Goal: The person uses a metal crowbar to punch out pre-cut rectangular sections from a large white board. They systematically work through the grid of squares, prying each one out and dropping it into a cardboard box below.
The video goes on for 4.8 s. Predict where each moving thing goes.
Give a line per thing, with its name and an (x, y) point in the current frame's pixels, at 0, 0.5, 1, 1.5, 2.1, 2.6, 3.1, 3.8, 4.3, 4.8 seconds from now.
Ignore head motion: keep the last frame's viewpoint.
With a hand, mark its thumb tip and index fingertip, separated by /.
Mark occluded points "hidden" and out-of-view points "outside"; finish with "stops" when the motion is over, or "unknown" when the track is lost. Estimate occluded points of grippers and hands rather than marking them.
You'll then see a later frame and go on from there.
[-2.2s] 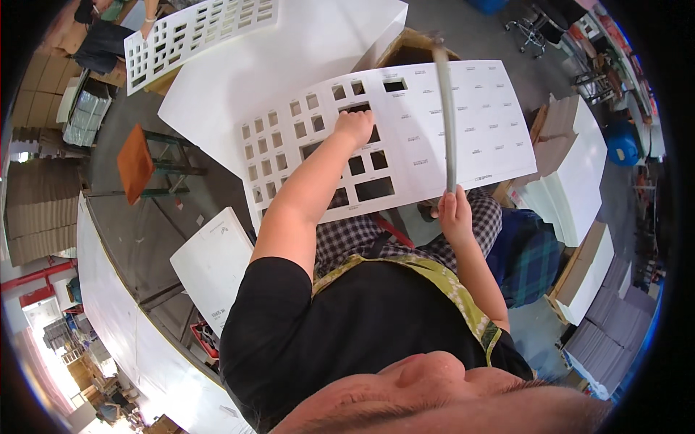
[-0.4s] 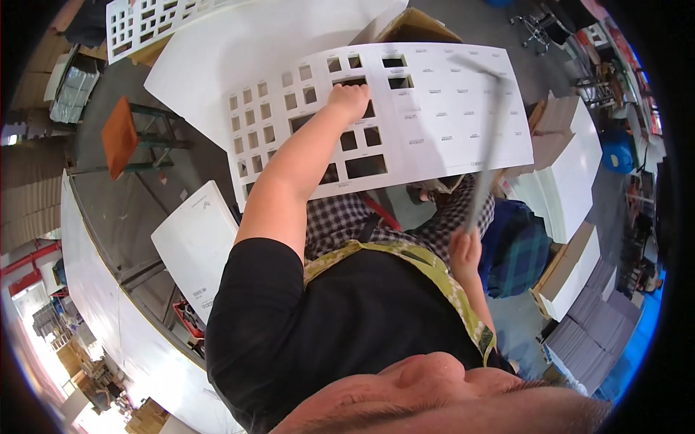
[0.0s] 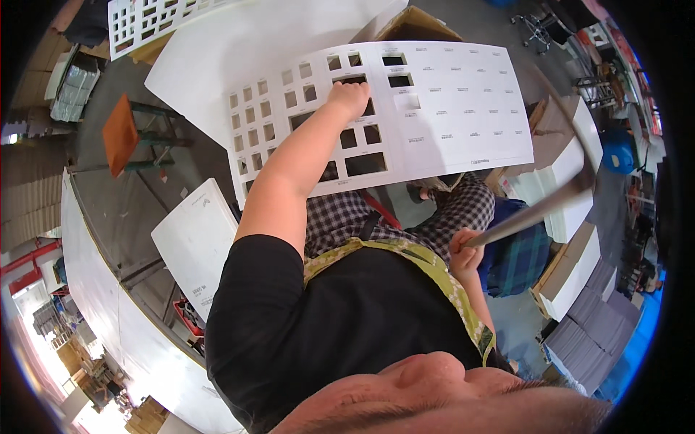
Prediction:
metal crowbar tool: (540, 210) (451, 149) (436, 156) (431, 184) (470, 183) (529, 268) (444, 205) (459, 201) (467, 204) (509, 234)
left hand: (361, 97)/(360, 95) (361, 95)/(360, 95) (358, 96)/(358, 95) (361, 95)/(359, 95) (360, 95)/(358, 93) (358, 94)/(357, 93) (360, 94)/(358, 93) (391, 146)/(395, 127) (401, 167)/(415, 155) (402, 172)/(417, 156)
right hand: (458, 234)/(454, 239) (450, 228)/(450, 235) (446, 219)/(446, 227) (445, 247)/(446, 251) (461, 256)/(456, 261) (465, 284)/(459, 278) (449, 267)/(450, 270) (450, 263)/(450, 266) (459, 266)/(456, 269) (462, 269)/(459, 271)

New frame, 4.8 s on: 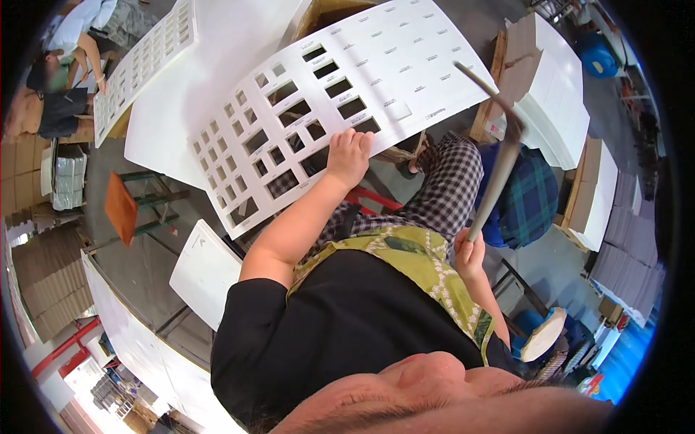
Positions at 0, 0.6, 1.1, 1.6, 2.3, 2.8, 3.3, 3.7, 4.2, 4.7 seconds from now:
metal crowbar tool: (498, 179) (443, 163) (444, 158) (495, 191) (452, 167) (455, 164) (431, 165) (437, 164) (435, 168) (435, 162)
left hand: (364, 155)/(371, 135) (371, 149)/(372, 138) (366, 123)/(357, 118) stops

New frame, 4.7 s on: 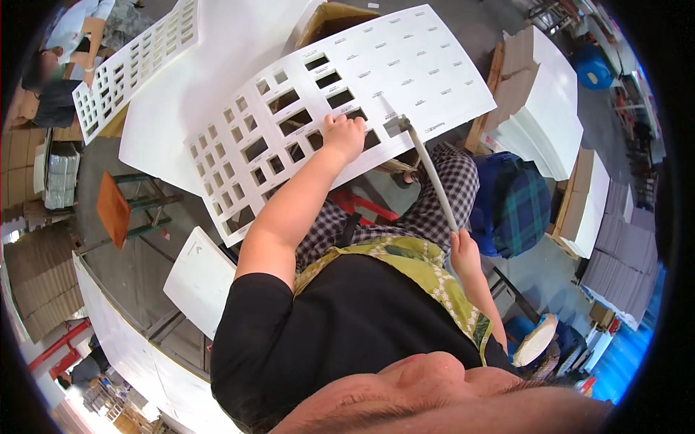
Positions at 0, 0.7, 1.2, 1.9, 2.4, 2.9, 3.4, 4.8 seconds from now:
metal crowbar tool: (432, 175) (464, 166) (465, 161) (420, 150) (425, 146) (497, 157) (418, 153) (418, 100)
left hand: (363, 134)/(356, 130) (383, 125)/(381, 104) (396, 114)/(405, 87) (361, 136)/(355, 130) stops
right hand: (453, 235)/(458, 242) (462, 235)/(459, 246) (461, 229)/(454, 234) (440, 211)/(437, 215) (443, 213)/(439, 223) (459, 216)/(452, 223) (440, 211)/(442, 218) (440, 165)/(437, 178)

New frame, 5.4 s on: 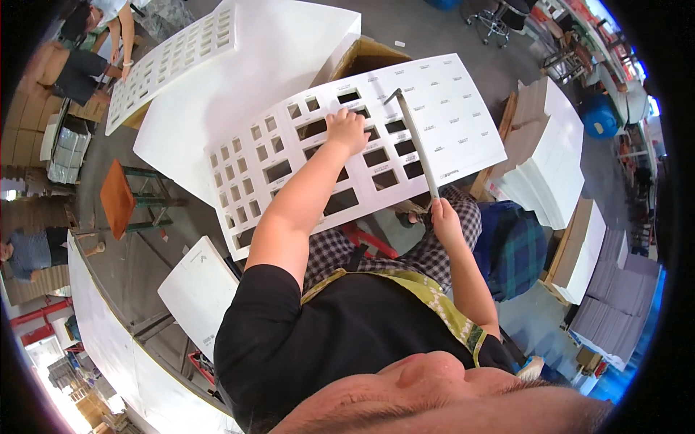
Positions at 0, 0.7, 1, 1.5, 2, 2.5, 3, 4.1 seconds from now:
metal crowbar tool: (418, 145) (427, 144) (451, 118) (414, 123) (412, 122) (433, 115) (453, 97) (438, 135)
right hand: (436, 199)/(435, 211) (441, 204)/(441, 209) (449, 192)/(445, 202) (433, 175)/(433, 183) (433, 174)/(435, 185) (447, 167)/(449, 175) (456, 162)/(455, 172) (452, 191)/(452, 199)

